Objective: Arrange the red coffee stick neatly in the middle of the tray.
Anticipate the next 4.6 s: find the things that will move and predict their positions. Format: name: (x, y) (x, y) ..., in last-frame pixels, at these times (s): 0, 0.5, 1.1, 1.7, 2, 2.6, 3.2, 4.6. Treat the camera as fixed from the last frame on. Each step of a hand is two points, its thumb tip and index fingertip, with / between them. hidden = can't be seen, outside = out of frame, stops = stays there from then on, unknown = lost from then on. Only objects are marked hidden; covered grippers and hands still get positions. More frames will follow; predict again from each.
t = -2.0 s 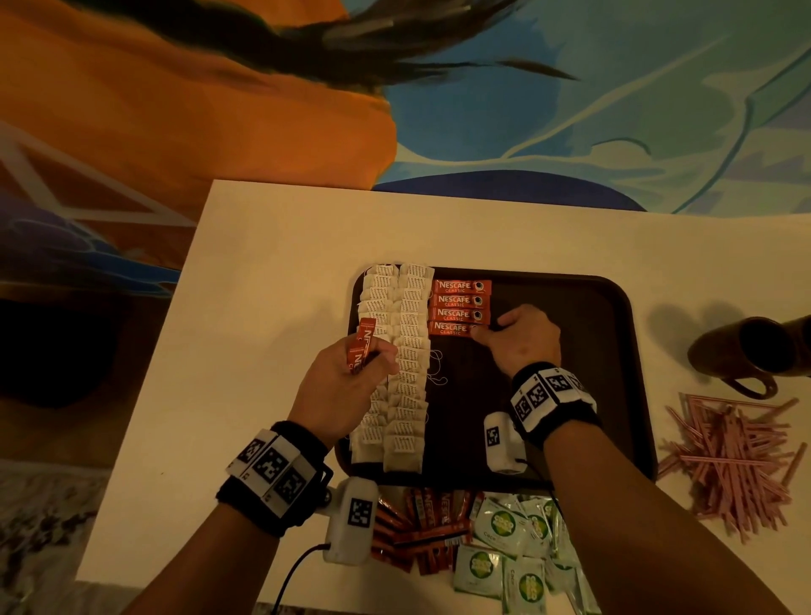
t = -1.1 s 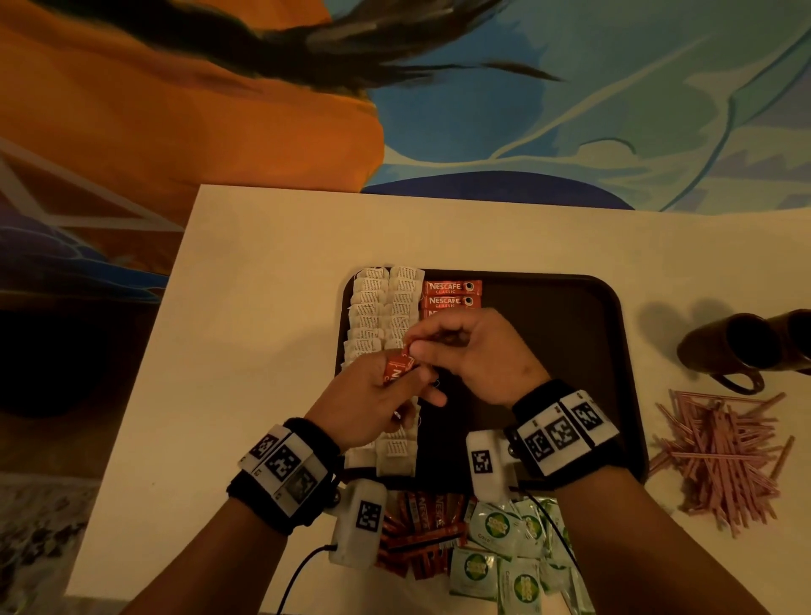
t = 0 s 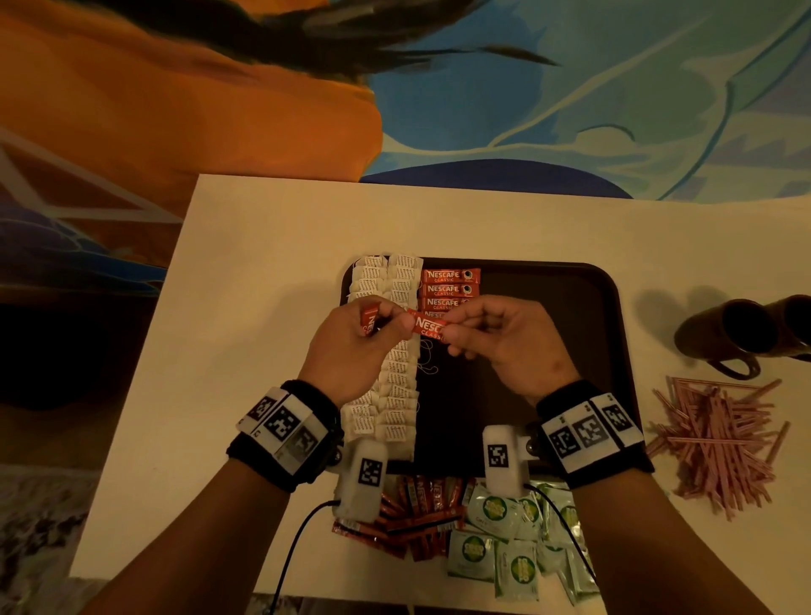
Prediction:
red Nescafe coffee stick: (436, 328) (465, 332) (446, 337) (446, 332) (442, 331) hidden hidden (451, 333)
red Nescafe coffee stick: (369, 320) (363, 331) (351, 346) (352, 344) (354, 344) (385, 355) (446, 364) (451, 351)
left hand: (411, 314)/(407, 328) (401, 324)/(402, 333) (386, 345)/(390, 351) (386, 343)/(389, 352) (387, 344)/(390, 353) (422, 363)/(420, 366) (428, 346)/(426, 342) (384, 363)/(389, 357)
right hand: (447, 333)/(447, 319) (495, 336)/(495, 325) (462, 332)/(481, 322) (469, 319)/(481, 304) (454, 331)/(451, 311) (399, 355)/(391, 324) (431, 360)/(423, 321) (472, 346)/(488, 345)

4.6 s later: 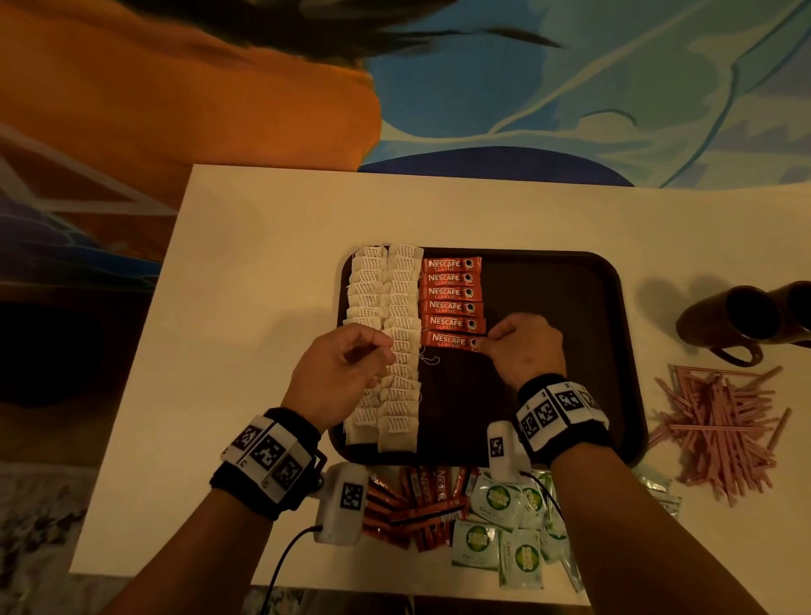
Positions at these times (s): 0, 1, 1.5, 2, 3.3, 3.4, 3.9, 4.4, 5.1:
red Nescafe coffee stick: hidden hidden hidden hidden (442, 434) (431, 428) (448, 409) (458, 354) (449, 370)
bunch of red coffee sticks: (393, 514) (393, 514) (393, 514) (393, 514) (364, 464) (360, 429) (396, 383) (416, 315) (395, 332)
left hand: (386, 353)/(391, 347) (382, 355)/(386, 351) (377, 359)/(383, 353) (374, 467)/(384, 453) (365, 488)/(369, 467) (373, 447)/(367, 434) (427, 417)/(419, 398) (448, 332)/(440, 330) (422, 347)/(415, 348)
right hand: (474, 336)/(490, 335) (455, 344)/(489, 316) (451, 339)/(484, 321) (444, 429)/(444, 410) (457, 449)/(449, 443) (452, 439)/(443, 430) (467, 396)/(468, 367) (443, 363)/(452, 321) (480, 354)/(477, 347)

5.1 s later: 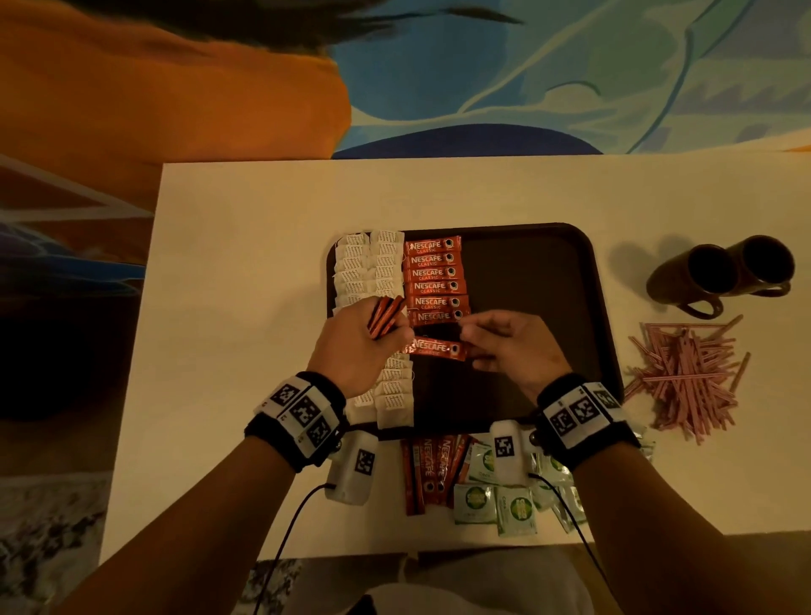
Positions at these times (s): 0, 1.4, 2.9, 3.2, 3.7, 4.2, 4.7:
red Nescafe coffee stick: (437, 347) (437, 330) hidden (432, 341) stops
red Nescafe coffee stick: hidden hidden (429, 334) (430, 351) (447, 358) (435, 349) (436, 348)
bunch of red coffee sticks: (384, 317) (350, 332) (361, 320) (370, 332) (349, 347) (343, 353) (351, 356)
left hand: (411, 329)/(404, 330) (377, 339)/(369, 335) (394, 331)/(392, 334) (400, 345)/(397, 340) (374, 354)/(376, 355) (368, 359)/(370, 362) (376, 364)/(378, 365)
right hand: (466, 330)/(462, 324) (454, 324)/(475, 322) (449, 344)/(437, 315) (450, 346)/(454, 332) (461, 359)/(479, 341) (447, 346)/(472, 326) (450, 344)/(475, 324)

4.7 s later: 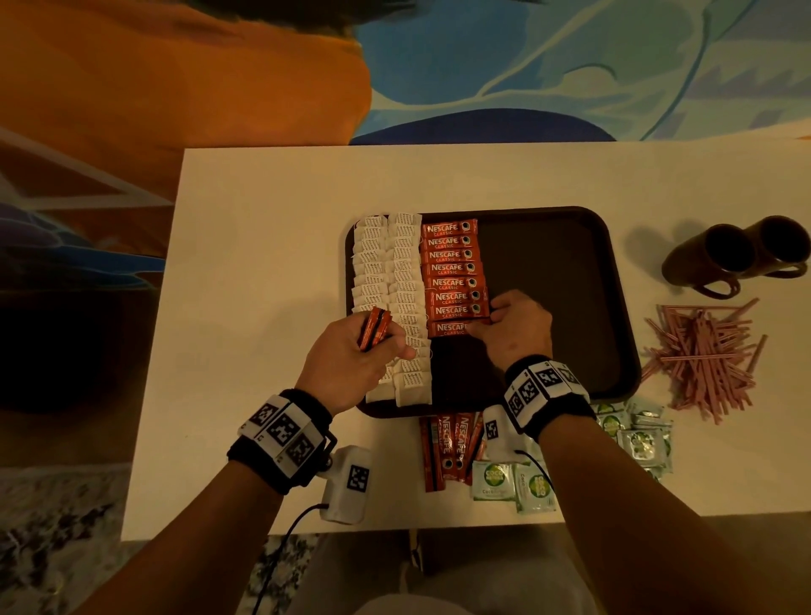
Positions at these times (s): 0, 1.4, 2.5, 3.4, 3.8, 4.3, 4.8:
red Nescafe coffee stick: hidden (426, 336) (452, 341) (458, 349) (455, 347) (456, 339) hidden
bunch of red coffee sticks: (374, 328) (398, 344) (385, 327) (372, 330) (367, 330) (372, 329) (397, 342)
left hand: (398, 337)/(399, 338) (434, 346)/(427, 356) (422, 340)/(415, 332) (401, 329)/(404, 335) (398, 328)/(400, 336) (400, 330)/(401, 335) (434, 349)/(435, 355)
right hand: (468, 324)/(492, 305) (451, 321)/(452, 320) (496, 336)/(500, 325) (481, 339)/(497, 343) (458, 346)/(494, 338) (455, 337)/(492, 332) (419, 331)/(423, 327)

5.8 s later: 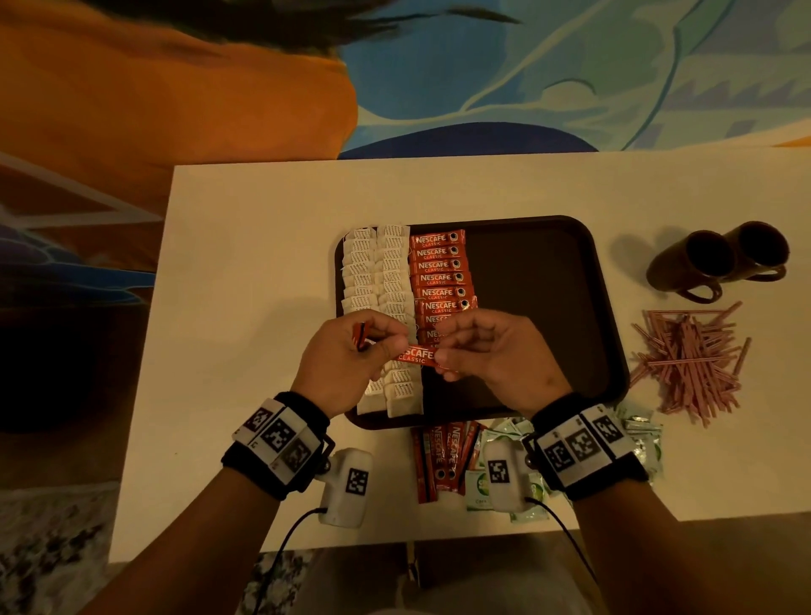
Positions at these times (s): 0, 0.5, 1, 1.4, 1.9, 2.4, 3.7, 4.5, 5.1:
red Nescafe coffee stick: (419, 355) (471, 370) (450, 365) (446, 362) (445, 364) hidden (450, 366) stops
red Nescafe coffee stick: (360, 336) (350, 344) (350, 347) (350, 347) (352, 344) (397, 351) (473, 374) (451, 383) (450, 384)
bunch of red coffee sticks: (442, 459) (442, 459) (442, 459) (442, 459) (442, 459) (442, 459) (445, 467) (446, 488) (450, 487)
left hand: (399, 340)/(402, 333) (395, 351)/(390, 347) (394, 356)/(391, 353) (392, 353)/(391, 349) (394, 350)/(392, 345) (424, 374)/(428, 341) (434, 464)/(466, 446) (437, 472)/(470, 466) (432, 474)/(447, 464)
right hand: (440, 359)/(440, 333) (488, 373)/(495, 356) (467, 363)/(485, 341) (450, 364)/(467, 350) (455, 356)/(467, 336) (397, 356)/(388, 333) (502, 374)/(503, 365) (468, 379)/(484, 374) (466, 377)/(487, 370)

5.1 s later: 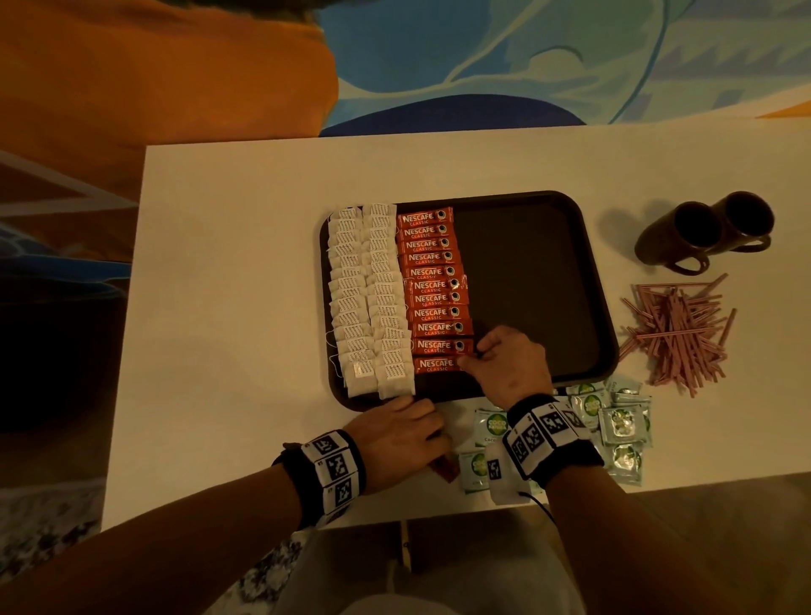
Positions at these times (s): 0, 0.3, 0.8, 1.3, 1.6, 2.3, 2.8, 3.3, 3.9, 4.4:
red Nescafe coffee stick: hidden hidden hidden hidden (419, 349) (421, 343) (431, 358) (448, 380) (441, 377) (440, 370)
bunch of red coffee sticks: (444, 465) (442, 464) (450, 440) (402, 357) (391, 351) (382, 326) (391, 336) (372, 345) (367, 347) (374, 347)
left hand: (425, 454)/(440, 443) (423, 455)/(426, 446) (427, 433)/(437, 427) (409, 365)/(414, 363) (403, 360)/(404, 363) (401, 340)/(403, 336) (409, 351)/(410, 343) (391, 357)/(391, 354) stops
right hand: (457, 356)/(478, 349) (449, 357)/(476, 349) (450, 353)/(477, 345) (430, 331)/(432, 338) (424, 364)/(418, 333) (439, 338)/(442, 331) (450, 353)/(452, 343) (468, 373)/(482, 367) (442, 375)/(469, 359) (440, 369)/(468, 355)

